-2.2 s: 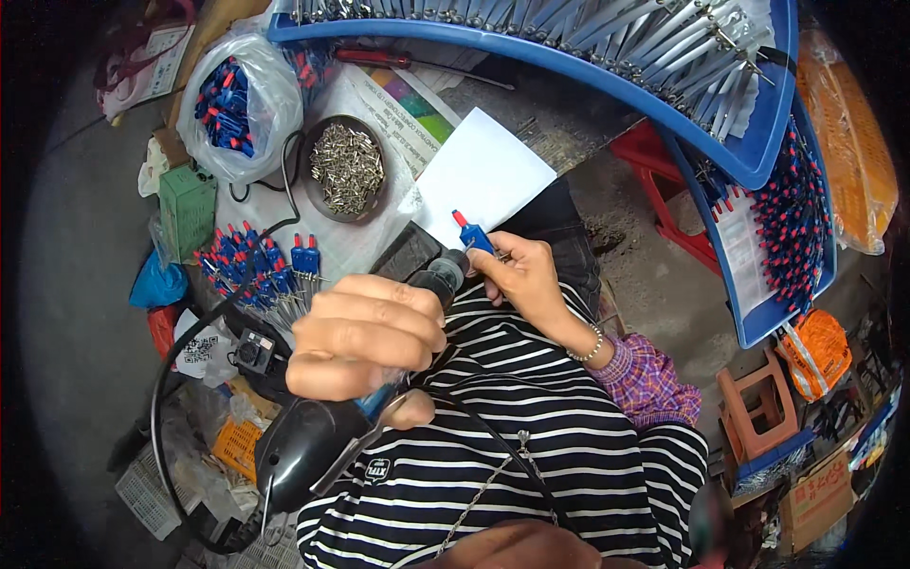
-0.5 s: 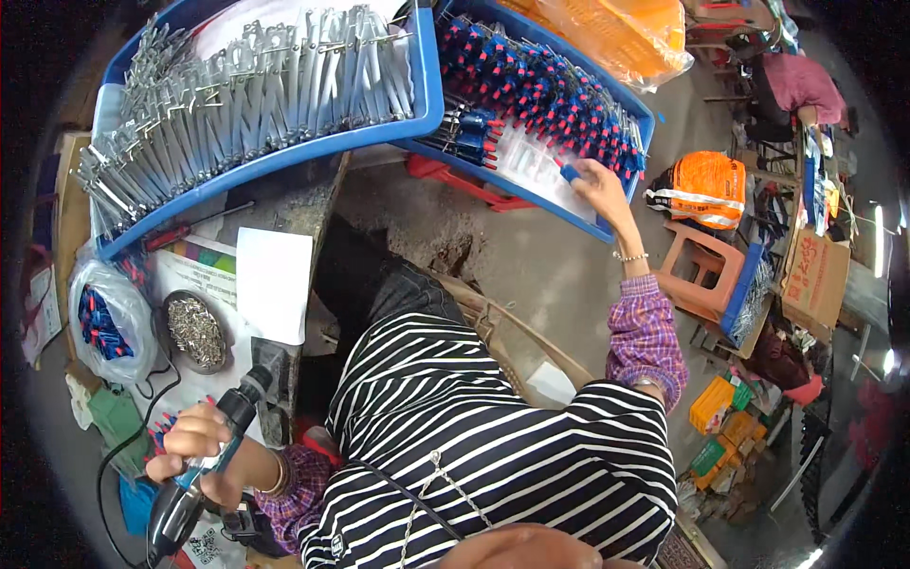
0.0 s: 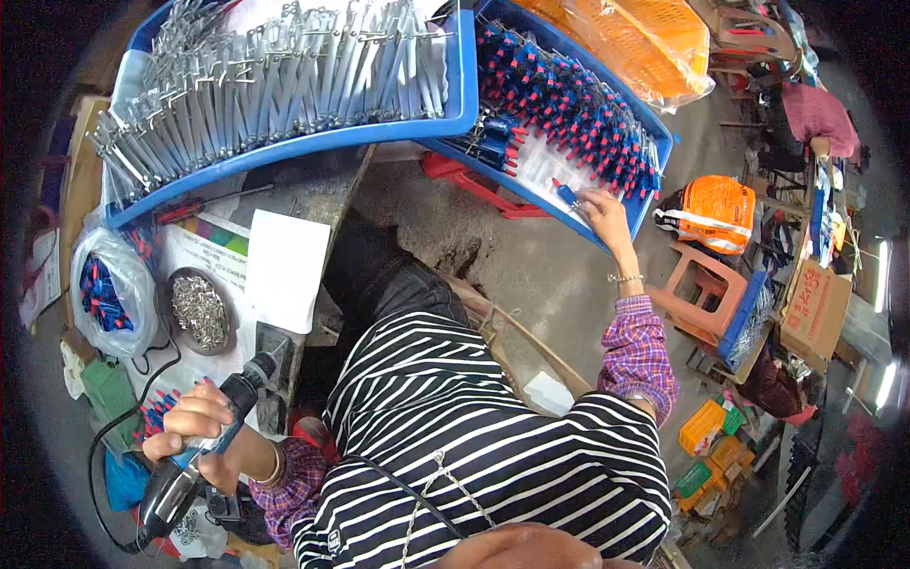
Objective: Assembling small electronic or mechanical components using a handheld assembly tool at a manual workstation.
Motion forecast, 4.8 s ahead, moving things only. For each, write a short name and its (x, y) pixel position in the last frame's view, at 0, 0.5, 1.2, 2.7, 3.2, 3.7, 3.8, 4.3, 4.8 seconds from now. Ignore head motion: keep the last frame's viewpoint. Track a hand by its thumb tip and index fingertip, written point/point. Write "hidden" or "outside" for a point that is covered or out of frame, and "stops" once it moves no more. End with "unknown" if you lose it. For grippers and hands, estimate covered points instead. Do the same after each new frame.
black and blue corded power driver: (199, 448) (188, 482) (229, 545) (207, 500) (228, 476) (261, 465) (271, 465) (258, 465) (237, 458)
blue red-tipped part with metal shaft: hidden hidden (197, 417) (315, 317) (296, 316) stops
left hand: (207, 467)/(178, 442) (214, 488)/(178, 467) (261, 537)/(222, 518) (267, 519)/(205, 480) (300, 460)/(232, 432) (324, 439)/(267, 428) (330, 426)/(277, 424) (325, 420)/(266, 419) (303, 433)/(239, 417)
right hand: (586, 207)/(578, 193) (573, 196)/(567, 178) (231, 381)/(213, 384) (340, 319)/(338, 315) (321, 320)/(324, 327) (321, 326)/(321, 331) stops

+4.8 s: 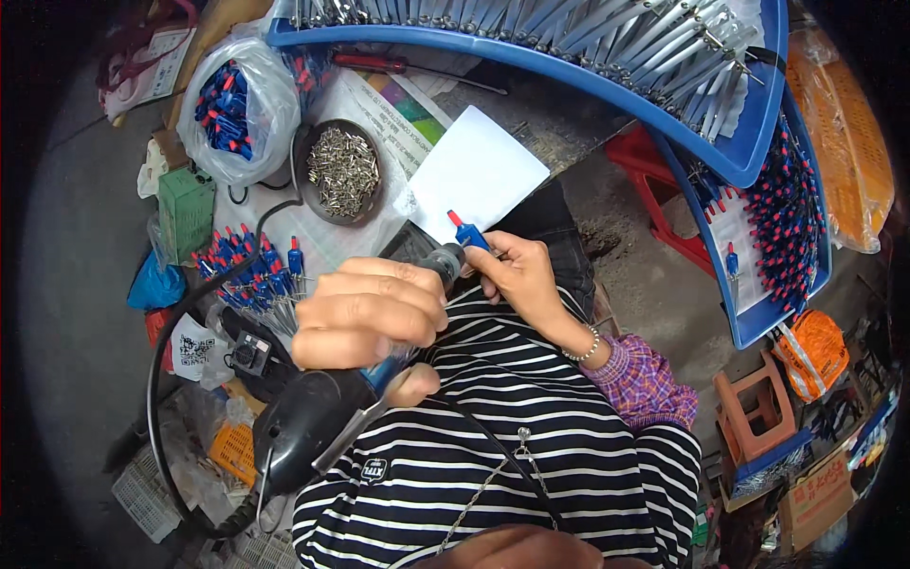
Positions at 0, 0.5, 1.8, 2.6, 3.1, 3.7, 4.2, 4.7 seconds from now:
black and blue corded power driver: (348, 387) (413, 371) (298, 331) (299, 313) (294, 310) (291, 307) (288, 313) (286, 321)
blue red-tipped part with metal shaft: (471, 238) (457, 237) (869, 251) (817, 258) (813, 262) (814, 265) hidden hidden
left hand: (441, 388)/(382, 348) (475, 387)/(428, 350) (324, 354)/(287, 305) (328, 320)/(300, 277) (325, 324)/(294, 279) (322, 318)/(292, 275) (317, 325)/(290, 282) (310, 334)/(280, 286)
right hand: (469, 252)/(462, 257) (456, 250)/(454, 262) (856, 239)/(866, 232) (814, 257)/(822, 230) (814, 265)/(823, 242) (818, 271)/(823, 250) (808, 275)/(813, 256) (722, 187)/(729, 171)

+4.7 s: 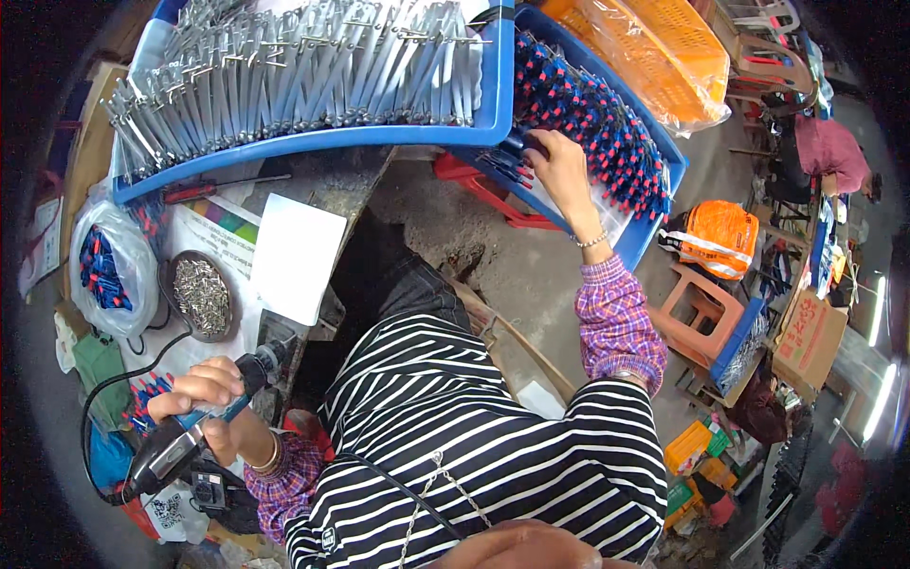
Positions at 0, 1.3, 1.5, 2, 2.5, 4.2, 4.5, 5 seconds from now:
black and blue corded power driver: (195, 430) (217, 501) (241, 515) (253, 507) (239, 508) (236, 459) (267, 463) (261, 460)
blue red-tipped part with metal shaft: hidden hidden hidden (215, 386) (223, 389) (328, 301) stops
left hand: (215, 434)/(181, 404) (270, 493)/(227, 471) (284, 506)/(246, 488) (279, 501)/(250, 485) (275, 508)/(240, 488) (310, 446)/(241, 417) (337, 424)/(278, 418) (328, 428)/(265, 417)
right hand: (531, 152)/(531, 134) (319, 332)/(279, 343) (266, 380)/(233, 390) (221, 372)/(206, 374) (227, 395)/(215, 376) (330, 317)/(331, 322) stops

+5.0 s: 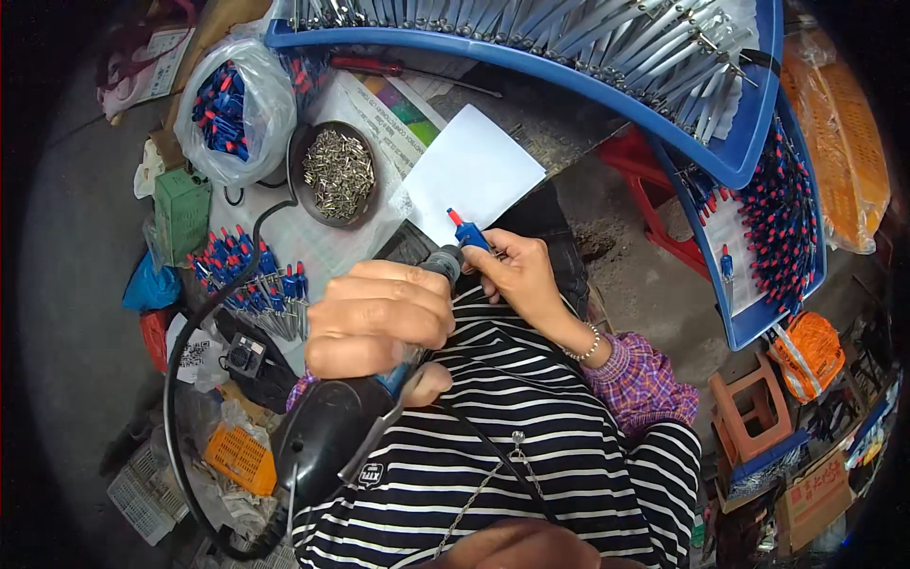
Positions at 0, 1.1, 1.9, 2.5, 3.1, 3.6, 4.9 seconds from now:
black and blue corded power driver: (363, 395) (414, 363) (275, 350) (297, 331) (292, 319) (300, 319) (297, 306)
blue red-tipped part with metal shaft: (471, 236) (460, 236) (629, 244) (816, 279) (831, 300) (819, 260) (791, 305)
left hand: (455, 386)/(397, 354) (482, 372)/(432, 345) (287, 386)/(249, 330) (320, 352)/(290, 304) (327, 337)/(300, 288) (337, 333)/(309, 284) (333, 320)/(306, 273)
right hand: (467, 252)/(463, 256) (456, 251)/(457, 259) (614, 270)/(622, 243) (804, 266)/(808, 268) (825, 278)/(825, 269) (813, 254)/(823, 238) (784, 318)/(789, 314)

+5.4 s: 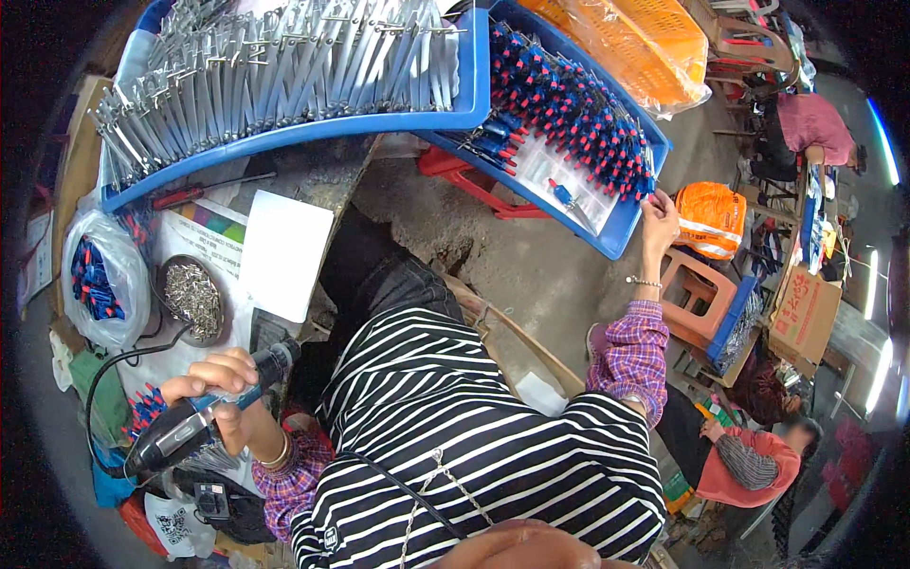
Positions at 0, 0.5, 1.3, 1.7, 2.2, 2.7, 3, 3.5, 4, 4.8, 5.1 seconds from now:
black and blue corded power driver: (199, 415) (202, 412) (202, 413) (202, 411) (198, 418) (206, 433) (200, 455) (277, 452) (292, 464) (266, 511) (264, 508)
blue red-tipped part with metal shaft: hidden hidden hidden hidden hidden hidden hidden (196, 449) (200, 442) (180, 436) (160, 417)
left hand: (229, 414)/(194, 386) (225, 415)/(194, 384) (225, 410)/(194, 384) (227, 410)/(196, 380) (227, 419)/(195, 388) (237, 437)/(203, 406) (248, 463)/(210, 425) (321, 463)/(286, 443) (323, 479)/(297, 459) (303, 522)/(274, 497) (299, 517)/(271, 492)
right hand: (644, 199)/(655, 191) (649, 203)/(657, 199) (667, 197)/(674, 191) (653, 196)/(657, 193) (657, 194)/(659, 189) (669, 199)/(669, 193) (674, 198)/(675, 186) (326, 289)/(301, 290) (225, 398)/(199, 406) (207, 414)/(191, 401) (182, 395)/(173, 377)

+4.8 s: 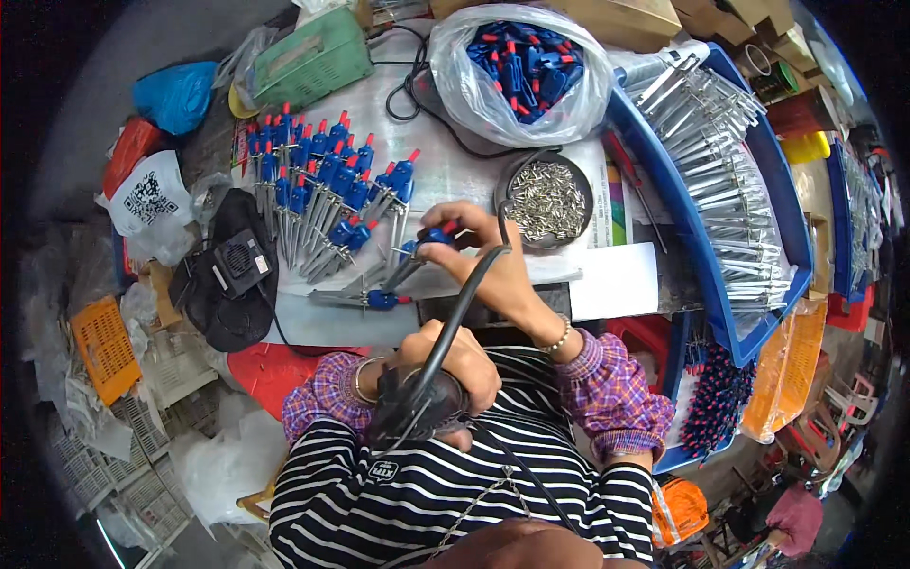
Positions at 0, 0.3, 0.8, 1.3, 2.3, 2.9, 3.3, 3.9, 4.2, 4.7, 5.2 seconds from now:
black and blue corded power driver: (424, 398) (416, 391) (370, 373) (408, 360) (596, 365) (618, 363) (624, 398) (624, 391) (626, 378) (637, 370) (655, 383)
blue red-tipped part with metal shaft: (434, 239) (453, 206) (414, 168) (524, 268) (605, 320) (595, 316) (594, 316) (596, 317) (598, 317) (595, 317) (589, 314)
left hand: (473, 449)/(479, 406) (467, 440)/(470, 396) (405, 428)/(419, 379) (400, 426)/(432, 361) (606, 406)/(627, 347) (623, 409)/(642, 354) (627, 404)/(650, 380) (626, 412)/(651, 371) (628, 406)/(647, 361) (630, 405)/(652, 360) (639, 407)/(663, 375)
right hand: (425, 250)/(430, 224) (439, 212)/(443, 190) (395, 157)/(432, 120) (490, 267)/(484, 241) (576, 324)/(563, 323) (566, 324)/(555, 326) (566, 325)/(554, 325) (565, 324)/(554, 324) (568, 324)/(555, 326) (567, 324)/(554, 326) (559, 316)/(548, 321)

